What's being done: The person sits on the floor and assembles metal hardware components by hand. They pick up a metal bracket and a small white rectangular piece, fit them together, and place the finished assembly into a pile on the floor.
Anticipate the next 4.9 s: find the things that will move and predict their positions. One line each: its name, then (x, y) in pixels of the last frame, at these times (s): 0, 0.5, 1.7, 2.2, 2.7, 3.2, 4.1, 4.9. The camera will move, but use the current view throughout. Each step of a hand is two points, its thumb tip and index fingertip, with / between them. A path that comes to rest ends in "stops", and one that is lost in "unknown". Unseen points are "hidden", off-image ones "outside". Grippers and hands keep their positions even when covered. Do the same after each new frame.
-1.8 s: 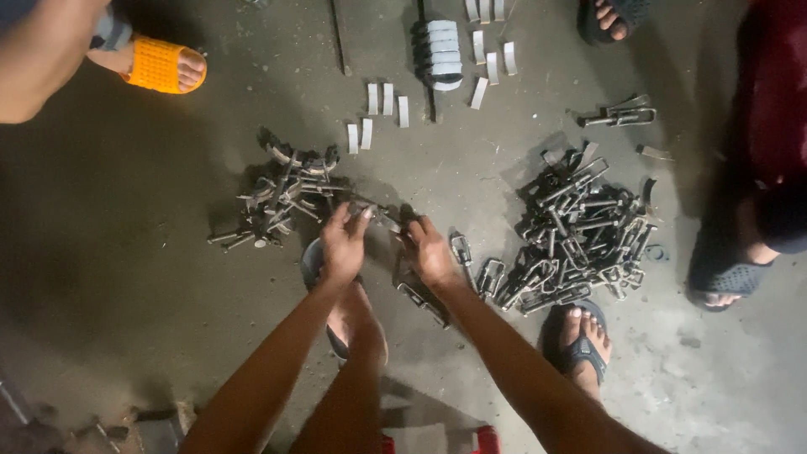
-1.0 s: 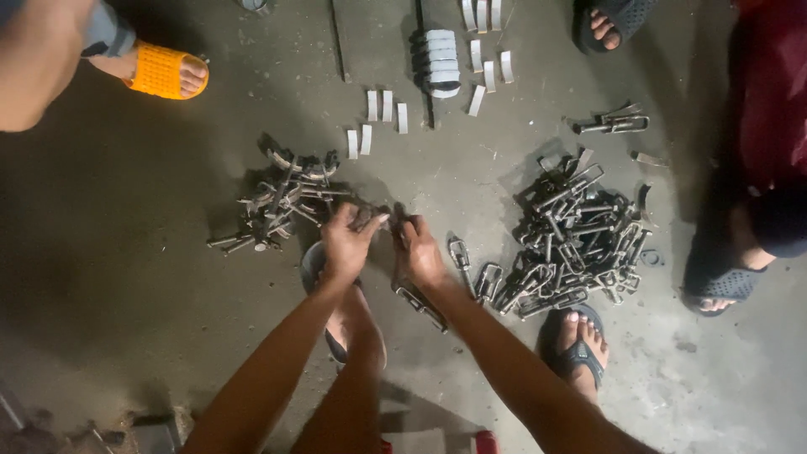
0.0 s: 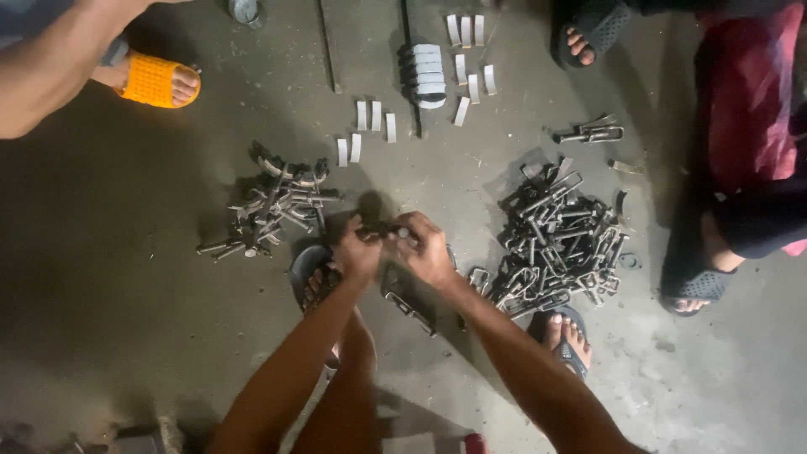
curved metal brake shoe: (369, 235) (391, 244) (406, 286) (404, 280) stops
metal clamp bracket with bolt: (400, 235) (412, 254) (420, 303) stops
left hand: (356, 223)/(358, 223) (403, 261)/(395, 217) (410, 310)/(418, 258) (394, 302)/(412, 258) (395, 305)/(408, 258) (389, 291)/(408, 251) (389, 305)/(409, 262) (390, 302)/(410, 260)
right hand: (391, 235)/(393, 228) (412, 255)/(415, 252) (415, 292)/(419, 287) (415, 290)/(414, 284) (414, 287)/(413, 281) (411, 284)/(412, 279) (416, 285)/(414, 280) (419, 287)/(416, 281)

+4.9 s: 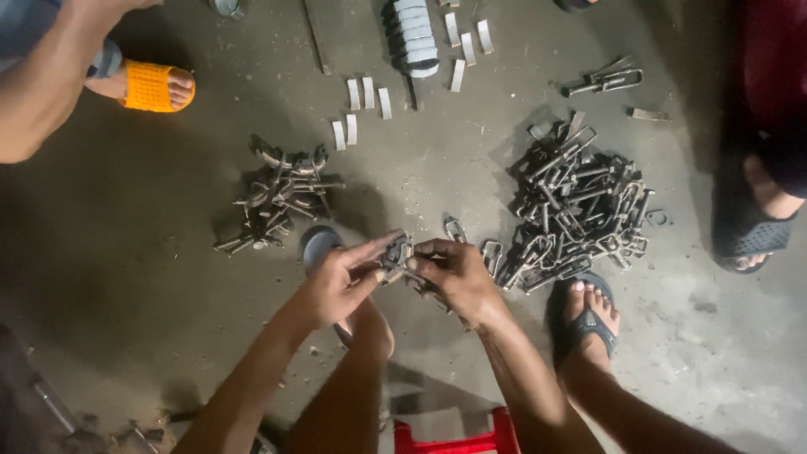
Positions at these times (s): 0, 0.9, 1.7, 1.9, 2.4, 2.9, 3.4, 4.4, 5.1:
curved metal brake shoe: (395, 256) (394, 261) (394, 254) (393, 253) (385, 245) (361, 237) (363, 240) (354, 244) (369, 254)
metal clamp bracket with bolt: (414, 276) (415, 274) (414, 270) (413, 270) (409, 261) (393, 259) (394, 259) (386, 265) (398, 281)
left hand: (380, 281)/(398, 236) (404, 283)/(401, 234) (399, 275)/(397, 232) (399, 272)/(398, 228) (395, 265)/(388, 226) (368, 260)/(360, 212) (374, 258)/(368, 212) (364, 272)/(359, 227) (380, 275)/(376, 231)
right hand: (410, 263)/(410, 257) (413, 263)/(412, 256) (404, 256)/(404, 253) (407, 258)/(404, 254) (399, 287)/(408, 249) (398, 278)/(406, 267) (411, 269)/(409, 273) (409, 268)/(401, 292) (390, 258)/(379, 264)

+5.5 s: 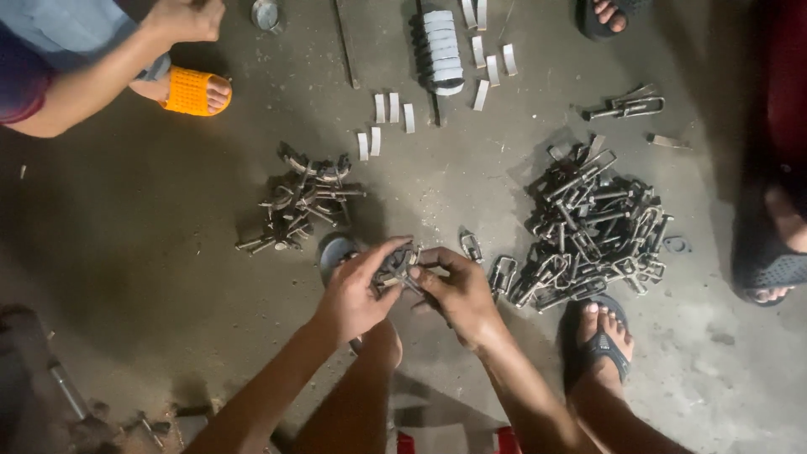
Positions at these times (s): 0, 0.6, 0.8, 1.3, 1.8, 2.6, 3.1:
curved metal brake shoe: (396, 264) (401, 265) (402, 263) (407, 258) (412, 244) (394, 235) (395, 233)
metal clamp bracket with bolt: (417, 286) (416, 285) (417, 283) (422, 280) (430, 257) (421, 256) (422, 256)
left hand: (402, 289)/(407, 243) (394, 283)/(407, 249) (396, 276)/(405, 246) (396, 278)/(409, 237) (414, 276)/(417, 231) (397, 258)/(397, 210) (393, 255)/(396, 210)
right hand: (407, 267)/(410, 264) (408, 271)/(410, 269) (411, 268)/(412, 268) (417, 266)/(417, 266) (422, 250)/(426, 249) (434, 272)/(431, 271) (438, 273)/(433, 271)

